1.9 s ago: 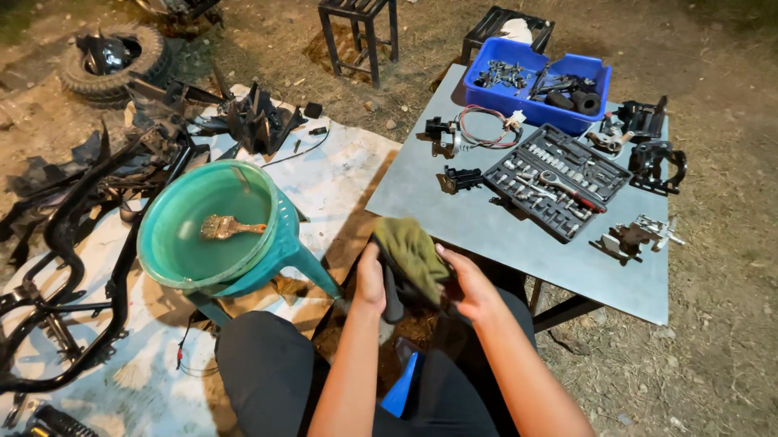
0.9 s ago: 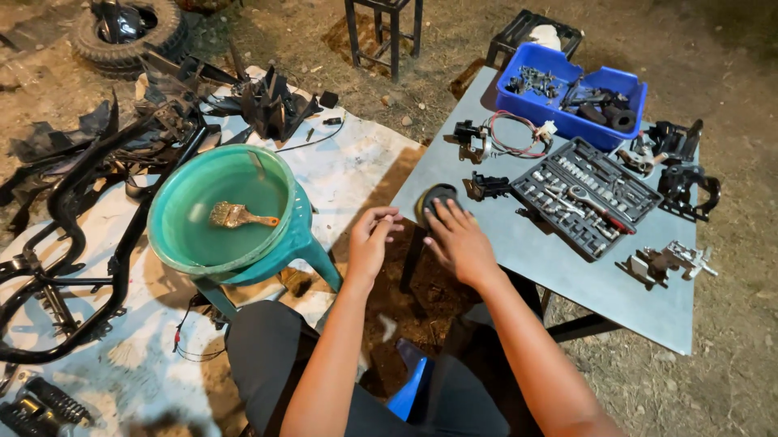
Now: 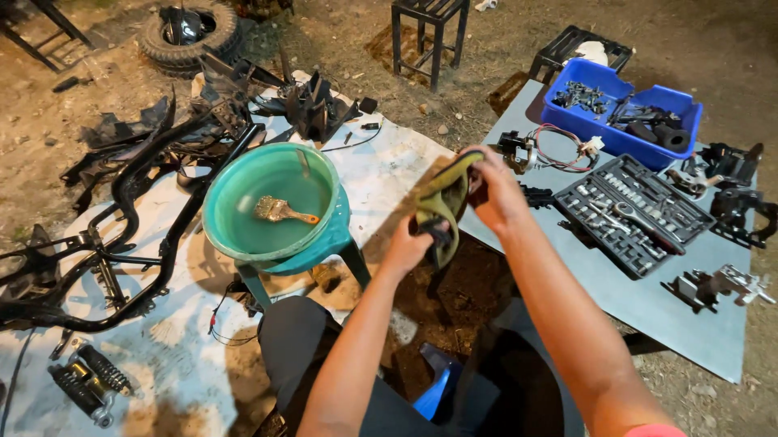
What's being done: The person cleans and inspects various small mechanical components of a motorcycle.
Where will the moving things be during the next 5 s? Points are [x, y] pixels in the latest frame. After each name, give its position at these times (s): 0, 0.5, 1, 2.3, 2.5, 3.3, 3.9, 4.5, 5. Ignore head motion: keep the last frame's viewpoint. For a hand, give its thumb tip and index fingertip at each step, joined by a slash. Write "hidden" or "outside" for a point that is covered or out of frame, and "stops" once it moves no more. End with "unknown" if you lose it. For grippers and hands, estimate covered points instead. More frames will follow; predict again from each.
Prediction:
green and grey cloth: [442, 204] [470, 183] [501, 175] [516, 107] stops
small black latch mechanism: [536, 197] [536, 197] [527, 172] [566, 144] [564, 138] [562, 136] [556, 164] [529, 156] [526, 161]
left hand: [446, 228]/[438, 221] [462, 189]/[444, 162] [488, 174]/[488, 161] [543, 146]/[547, 144] [535, 143]/[538, 139] [561, 173]/[550, 117] [535, 165]/[532, 162] [523, 162]/[511, 155] [521, 166]/[515, 162]
right hand: [473, 160]/[466, 151] [499, 176]/[494, 164] [511, 195]/[522, 166] [564, 168]/[566, 144] [565, 168]/[574, 133] [564, 175]/[562, 154] [566, 182]/[557, 168] [592, 170]/[594, 160] [565, 204]/[562, 193]

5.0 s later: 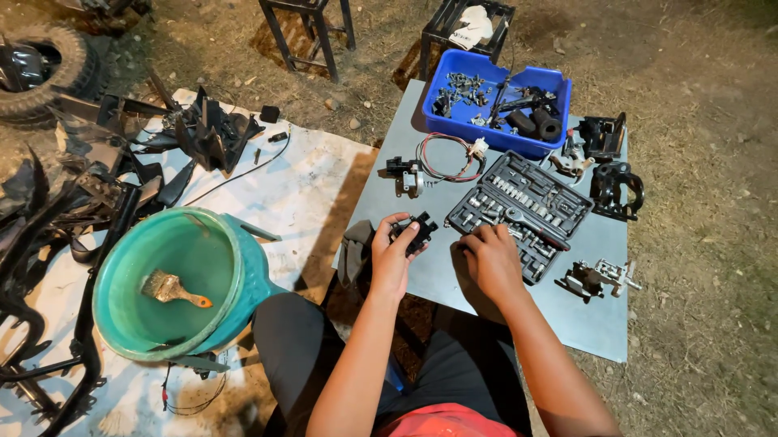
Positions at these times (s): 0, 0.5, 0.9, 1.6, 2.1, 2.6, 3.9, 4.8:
small black latch mechanism: [413, 232] [421, 230] [423, 226] [424, 227] [418, 232] [419, 236] [376, 232] [424, 244]
left hand: [414, 225]/[409, 217] [410, 227]/[414, 215] [427, 230]/[426, 215] [431, 227]/[418, 215] [433, 235]/[415, 219] [432, 239]/[411, 223] [390, 232]/[373, 221] [439, 247]/[429, 228]
right hand: [467, 252]/[462, 241] [457, 234]/[459, 222] [439, 228]/[444, 219] [443, 233]/[460, 214] [439, 245]/[439, 231] [440, 247]/[438, 234] [427, 222]/[424, 218] [442, 241]/[443, 235]

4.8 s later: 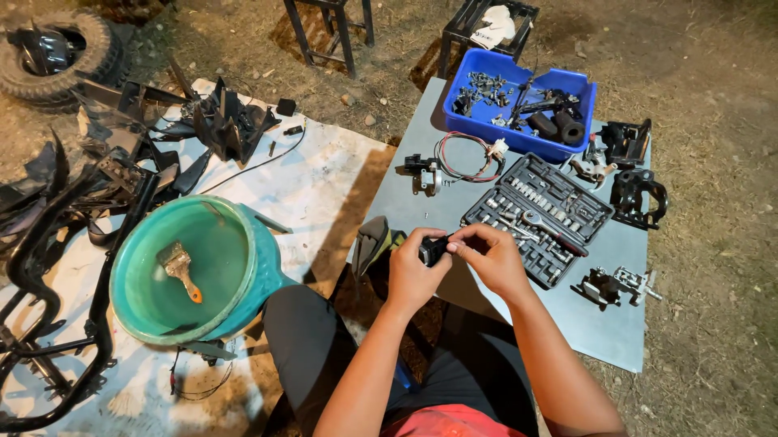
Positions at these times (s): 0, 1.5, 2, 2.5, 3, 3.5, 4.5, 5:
small black latch mechanism: [434, 249] [392, 235] [420, 234] [432, 235] [452, 236] [549, 258] [644, 315] [637, 310]
left hand: [448, 253]/[439, 233] [403, 232]/[389, 224] [432, 232]/[416, 219] [444, 234]/[429, 221] [462, 234]/[449, 222] [563, 260]/[553, 242] [661, 318]/[651, 298] [650, 314]/[644, 295]
right hand: [452, 246]/[453, 240] [438, 238]/[436, 236] [447, 246]/[446, 239] [454, 247]/[455, 241] [473, 251]/[472, 244] [567, 276]/[566, 272] [675, 351]/[691, 346] [662, 349]/[672, 341]

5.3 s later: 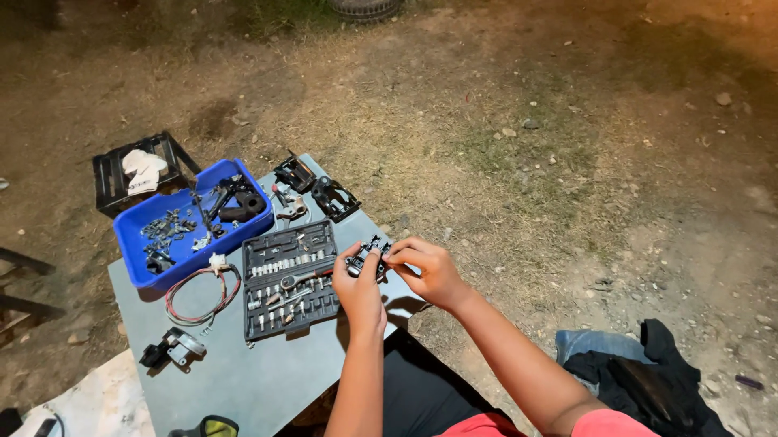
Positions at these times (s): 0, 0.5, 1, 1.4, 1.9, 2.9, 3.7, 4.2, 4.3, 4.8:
small black latch mechanism: [368, 259] [313, 291] [245, 362] [240, 373] [243, 359] [256, 354] [247, 368] hidden hidden hidden
ratchet wrench with red and black handle: [306, 277] [296, 280] [287, 282] [284, 274] [324, 299] [290, 290] [302, 309] [294, 323] [295, 327] [300, 336]
small metal socket bit: hidden hidden hidden hidden hidden hidden [248, 333] [255, 336] [258, 334] [269, 332]
left hand: [374, 251]/[362, 243] [311, 285]/[299, 279] [246, 353]/[234, 352] [241, 364]/[230, 362] [245, 355]/[236, 352] [254, 355]/[237, 352] [264, 345]/[243, 336] [261, 339]/[246, 334] [263, 338]/[248, 334] [269, 339]/[258, 336]
right hand: [394, 266]/[391, 260] [342, 303]/[325, 290] [302, 282]/[295, 267] [295, 269]/[292, 266] [315, 271]/[299, 283] [293, 297]/[292, 286] [284, 315]/[282, 314] [285, 297]/[259, 307] [286, 304]/[263, 312] [291, 308]/[270, 315]

